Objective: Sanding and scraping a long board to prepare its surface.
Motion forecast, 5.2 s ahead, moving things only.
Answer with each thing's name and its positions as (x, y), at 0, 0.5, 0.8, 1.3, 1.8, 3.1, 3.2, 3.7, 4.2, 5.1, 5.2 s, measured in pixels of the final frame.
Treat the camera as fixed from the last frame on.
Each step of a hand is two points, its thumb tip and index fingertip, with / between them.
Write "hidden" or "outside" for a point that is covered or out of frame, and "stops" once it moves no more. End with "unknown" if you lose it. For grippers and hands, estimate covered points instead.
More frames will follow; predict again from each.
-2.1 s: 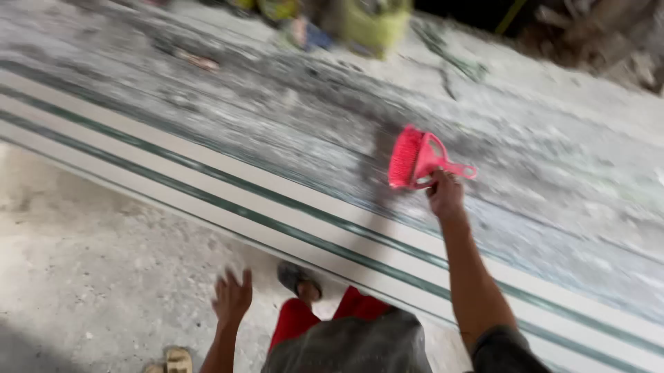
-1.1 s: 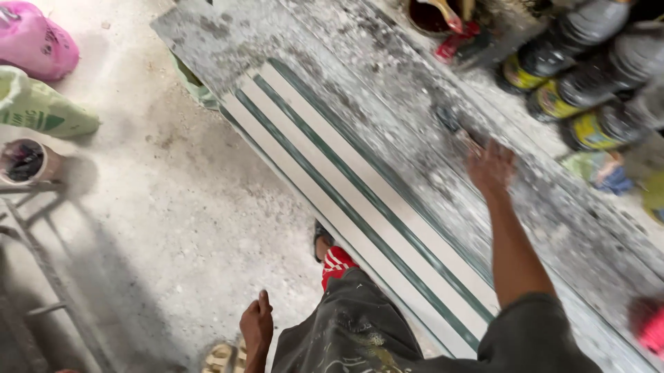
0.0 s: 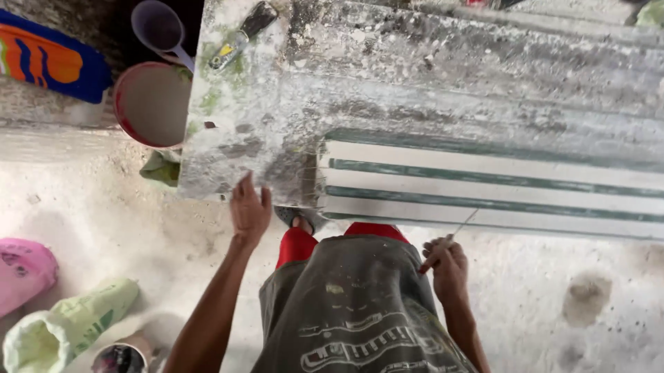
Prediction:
red-handled metal scraper: (448, 240) (343, 223) (338, 227) (328, 226) (322, 217) (319, 210) (325, 204) (328, 197) (323, 203) (322, 188) (320, 199)
left hand: (264, 190)/(253, 173) (314, 197)/(311, 186) (312, 217)/(305, 216) (345, 203)/(333, 197) (346, 204)/(337, 193) (348, 206)/(337, 206) (354, 205)/(341, 207) (308, 184)/(311, 175) (331, 177)/(329, 173) (357, 181)/(354, 177) (359, 182)/(355, 178)
right hand: (437, 245)/(439, 240) (352, 245)/(346, 220) (346, 240)/(339, 222) (325, 246)/(330, 224) (314, 233)/(323, 215) (312, 237)/(321, 212) (315, 217)/(323, 193) (320, 219)/(332, 195) (315, 223)/(325, 205) (316, 214)/(322, 187) (315, 225)/(322, 200)

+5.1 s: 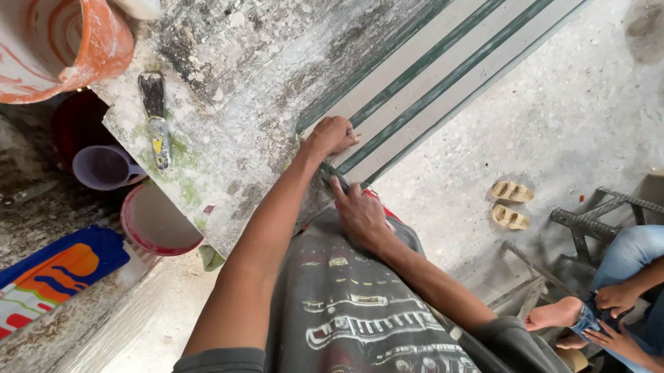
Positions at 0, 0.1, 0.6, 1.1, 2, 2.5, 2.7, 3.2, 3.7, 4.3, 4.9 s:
red-handled metal scraper: (334, 178) (340, 187) (331, 173) (339, 191) (333, 178) (331, 176) (324, 169) (341, 196) (335, 203) (343, 205) (350, 192)
left hand: (356, 141)/(351, 140) (358, 141)/(353, 140) (357, 139)/(352, 140) (359, 141)/(353, 142) (358, 140)/(350, 143) (357, 142)/(351, 144) (353, 146)/(343, 145) (309, 146)/(313, 176) (313, 155)/(302, 158) (303, 162)/(298, 166) (325, 185)/(323, 185)
right hand: (348, 204)/(333, 178) (355, 213)/(342, 187) (339, 196)/(327, 172) (354, 218)/(344, 198) (337, 198)/(334, 176) (335, 196)/(332, 175) (330, 189)/(326, 167) (344, 211)/(338, 194) (345, 221)/(337, 213) (350, 221)/(345, 206) (353, 207)/(348, 189)

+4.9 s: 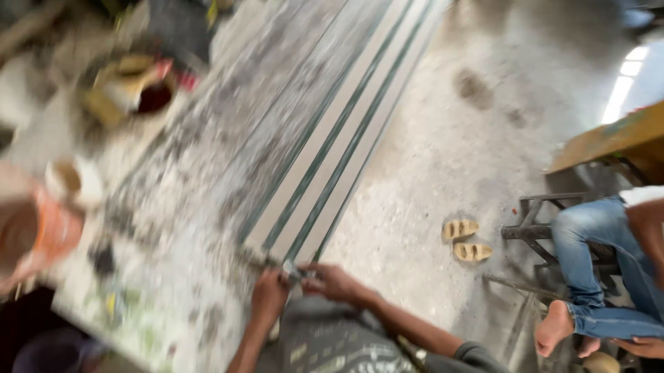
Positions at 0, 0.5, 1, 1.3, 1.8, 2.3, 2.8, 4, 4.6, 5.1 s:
red-handled metal scraper: (299, 273) (299, 240) (281, 246) (275, 252) (272, 251) (267, 254) (275, 265) (259, 253) stops
left hand: (283, 280)/(282, 282) (305, 255)/(304, 258) (306, 265)/(300, 263) (304, 271)/(301, 267) (302, 276)/(299, 278) (257, 257)/(259, 267) (264, 222)/(264, 231) (267, 218)/(270, 231) (271, 221)/(271, 232) (270, 225)/(271, 234)
right hand: (305, 284)/(297, 271) (306, 252)/(303, 235) (294, 248)/(277, 248) (288, 256)/(274, 253) (283, 259)/(271, 251) (283, 270)/(264, 255) (293, 283)/(275, 265) (269, 270)/(256, 254) (264, 270)/(256, 255) (265, 271)/(260, 257)

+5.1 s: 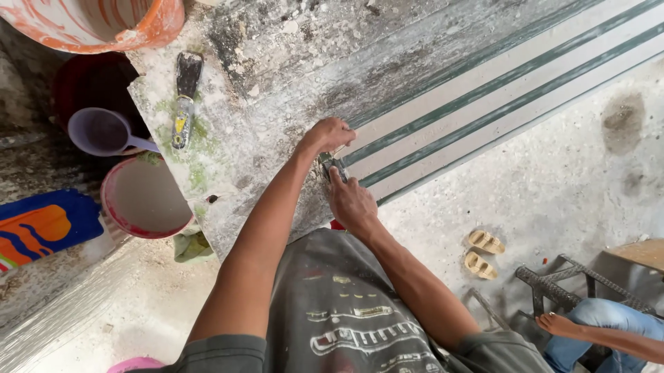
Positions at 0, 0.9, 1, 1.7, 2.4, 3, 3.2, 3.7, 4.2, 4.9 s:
red-handled metal scraper: (334, 169) (337, 174) (327, 159) (335, 187) (340, 166) (362, 166) (406, 195) (410, 231) (383, 219) (382, 197)
left hand: (352, 140)/(346, 148) (358, 131)/(347, 147) (358, 133)/(344, 145) (323, 144)/(315, 152) (311, 159)/(308, 174) (318, 171)/(322, 173) (322, 173)/(321, 174) (346, 199)/(340, 208) (352, 215)/(343, 219) (339, 195)/(331, 196)
right hand: (332, 187)/(332, 170) (338, 199)/(332, 174) (326, 179)/(322, 154) (338, 209)/(331, 189) (338, 180)/(336, 162) (353, 181)/(360, 163) (395, 204)/(408, 188) (404, 225)/(408, 214) (401, 223)/(401, 219) (389, 213)/(386, 209)

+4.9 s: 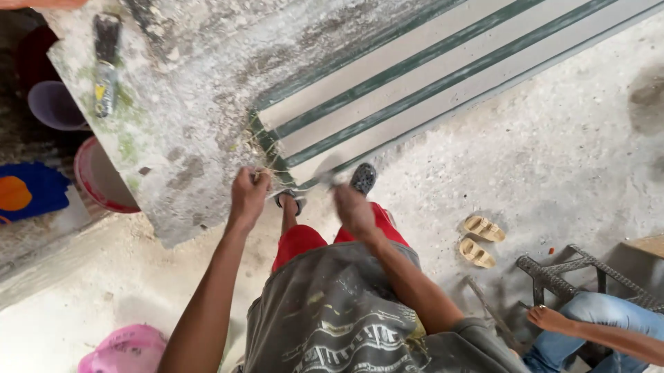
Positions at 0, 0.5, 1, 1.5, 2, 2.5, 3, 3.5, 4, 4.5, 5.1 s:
red-handled metal scraper: (330, 178) (389, 152) (389, 149) (326, 187) (321, 190) (313, 190) (336, 177) (334, 173) (375, 151) (362, 173) (346, 201)
left hand: (269, 174)/(266, 176) (265, 188)/(239, 172) (278, 198)/(258, 183) (277, 213)/(260, 200) (284, 178)/(278, 178) (300, 162)/(296, 162) (308, 139)/(312, 143) (299, 165)/(290, 151) (306, 180)/(315, 181) (302, 186)/(317, 190) (268, 223)/(277, 231)
right hand: (336, 195)/(334, 191) (372, 172)/(380, 165) (381, 158)/(391, 156) (328, 197)/(333, 188) (326, 204)/(329, 202) (327, 197)/(301, 190) (341, 186)/(324, 181) (344, 181)/(326, 176) (365, 154)/(387, 154) unknown

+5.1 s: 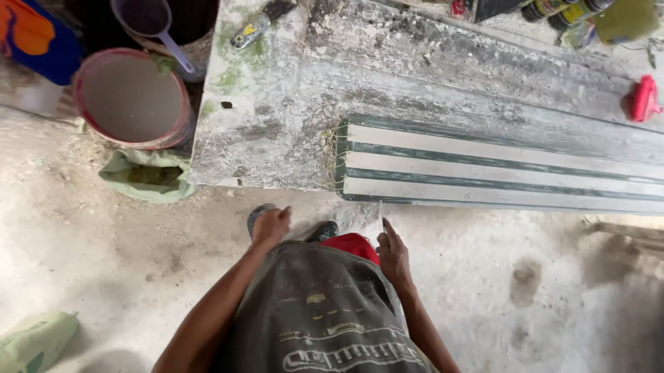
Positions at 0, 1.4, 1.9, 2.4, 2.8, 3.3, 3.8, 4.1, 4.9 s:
red-handled metal scraper: (383, 219) (230, 292) (327, 243) (369, 198) (375, 197) (367, 201) (399, 204) (444, 214) (501, 207)
left hand: (287, 209)/(284, 221) outside (169, 271)/(157, 262) (367, 165)/(374, 151) (398, 144)/(401, 136) (425, 134)/(425, 122) (426, 138)/(424, 123) (431, 137)/(427, 122) (435, 140)/(429, 125)
right hand: (380, 237)/(382, 223) (241, 313)/(235, 283) (319, 252)/(323, 229) (376, 213)/(377, 197) (386, 220)/(386, 208) (380, 219)/(377, 202) (407, 221)/(410, 203) (430, 225)/(435, 220) (497, 221)/(500, 211)

